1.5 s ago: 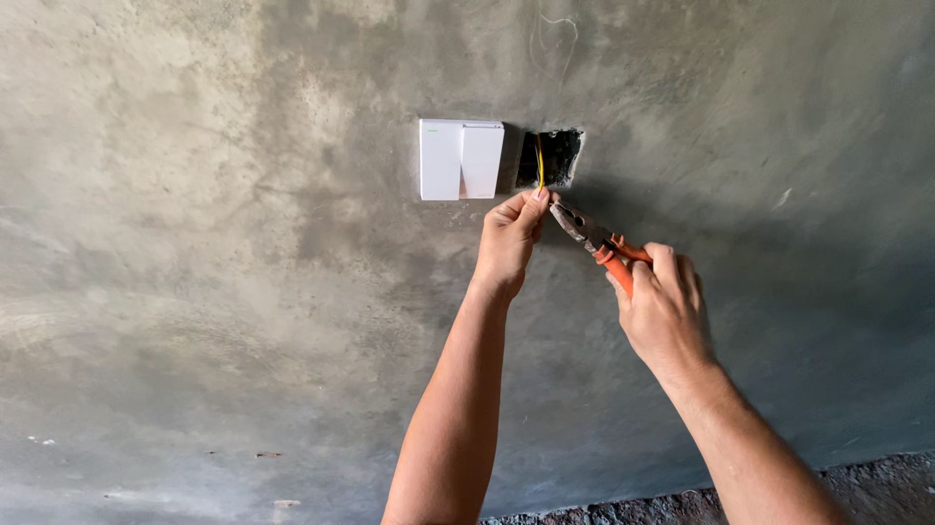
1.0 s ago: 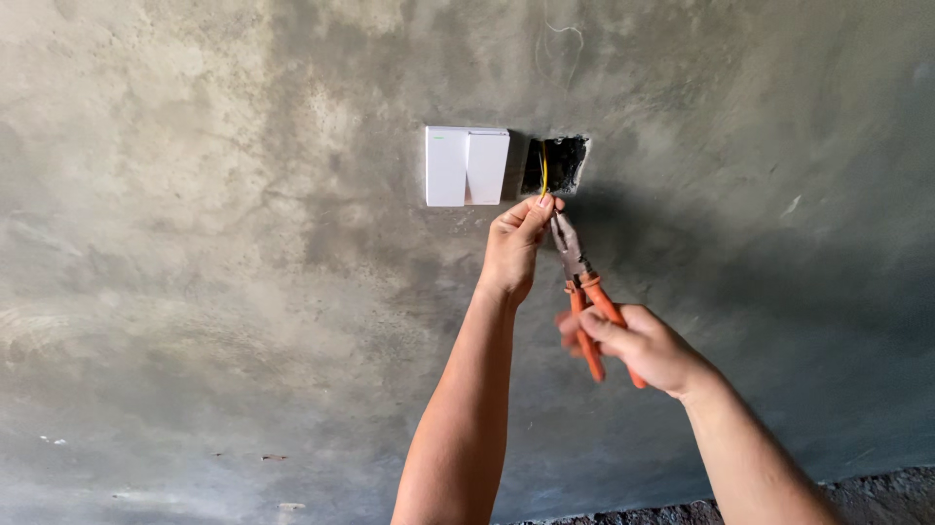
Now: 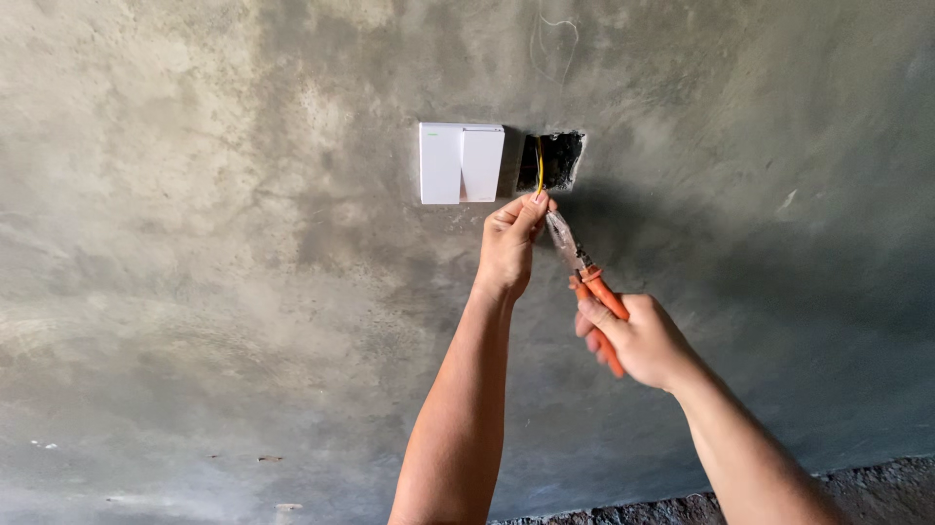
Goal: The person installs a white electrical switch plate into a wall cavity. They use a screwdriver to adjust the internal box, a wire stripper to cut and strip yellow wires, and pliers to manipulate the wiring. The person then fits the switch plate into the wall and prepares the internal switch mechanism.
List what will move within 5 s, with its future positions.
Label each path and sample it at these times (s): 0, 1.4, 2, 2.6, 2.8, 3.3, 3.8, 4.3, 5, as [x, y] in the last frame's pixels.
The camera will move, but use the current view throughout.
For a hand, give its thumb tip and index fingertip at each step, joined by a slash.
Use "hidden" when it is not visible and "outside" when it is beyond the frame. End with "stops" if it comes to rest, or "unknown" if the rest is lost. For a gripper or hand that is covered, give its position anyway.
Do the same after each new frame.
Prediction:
orange-handled pliers: [584, 276] [587, 274] [580, 274] [577, 285] [589, 289] [600, 331] [526, 384] outside outside
yellow electrical wires: [541, 175] [542, 174] [531, 170] [526, 179] [517, 178] [522, 200] hidden hidden hidden
left hand: [543, 195]/[556, 209] [541, 196]/[556, 208] [535, 192]/[550, 198] [530, 199]/[538, 221] [524, 203]/[527, 224] [509, 233]/[506, 251] [479, 380]/[468, 388] outside outside
right hand: [589, 303]/[589, 324] [583, 300]/[583, 324] [583, 305]/[569, 314] [571, 315]/[562, 307] [581, 319]/[567, 314] [600, 358]/[581, 352] [528, 419]/[541, 416] outside outside

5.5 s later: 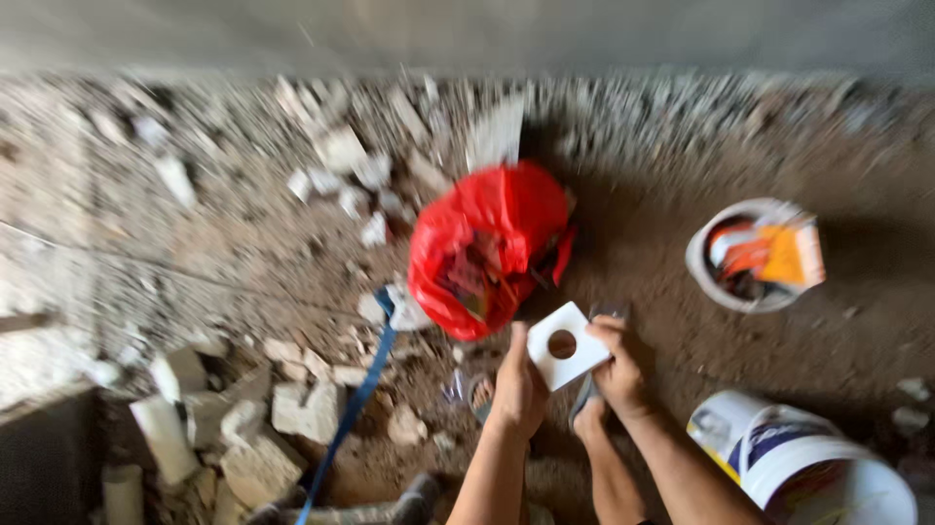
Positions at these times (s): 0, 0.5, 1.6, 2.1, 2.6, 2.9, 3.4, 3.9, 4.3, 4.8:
white square cover plate with round hole: [564, 346] outside hidden hidden hidden hidden hidden [548, 270] [464, 261] [441, 261]
left hand: [525, 330]/[545, 324] [438, 493]/[505, 470] unknown
right hand: [597, 333]/[594, 320] outside unknown

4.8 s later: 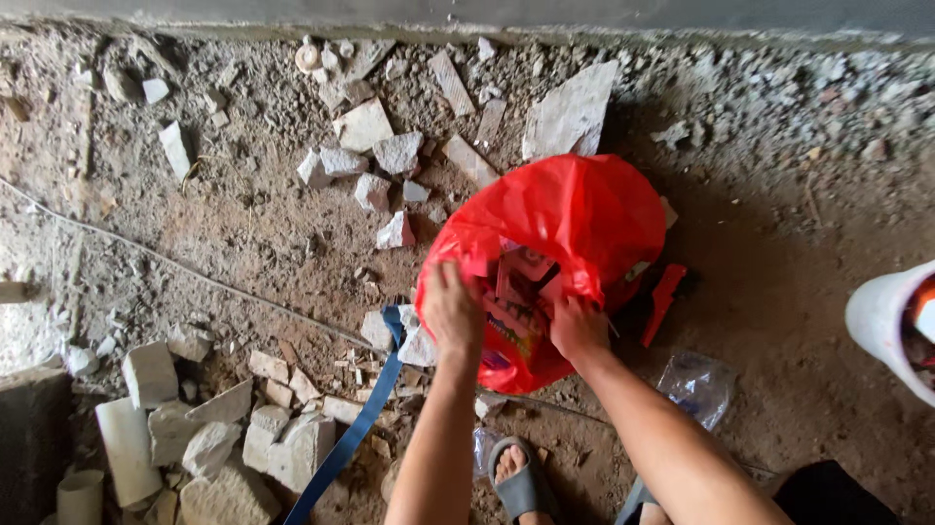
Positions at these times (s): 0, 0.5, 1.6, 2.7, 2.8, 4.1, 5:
red and black screwdriver: hidden [579, 318] [800, 365] hidden hidden hidden hidden
left hand: [473, 287]/[457, 268] [477, 281]/[464, 288] [595, 359]/[616, 302] unknown
right hand: [559, 319]/[558, 296] [554, 355]/[561, 339] [744, 366]/[727, 360] unknown

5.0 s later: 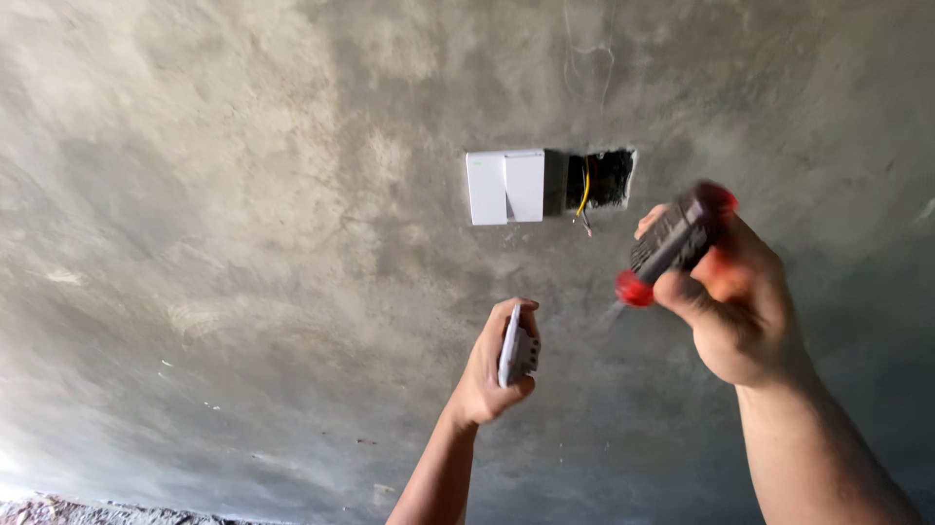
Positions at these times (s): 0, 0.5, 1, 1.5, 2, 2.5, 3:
white socket mechanism: [517, 347] [458, 362] [404, 369] [378, 374] [414, 412] [362, 392] [365, 389]
red and black screwdriver: [657, 262] [508, 318] [414, 321] [389, 331] [518, 263] [390, 357] [377, 343]
left hand: [527, 384]/[530, 306] [468, 364]/[441, 314] [416, 371]/[380, 321] [392, 374]/[351, 326] [418, 416]/[403, 363] [379, 395]/[340, 348] [375, 389]/[344, 347]
right hand: [671, 278]/[663, 250] [503, 341]/[529, 275] [416, 336]/[430, 275] [398, 341]/[410, 276] [513, 253]/[563, 203] [397, 369]/[420, 312] [368, 357]/[403, 320]

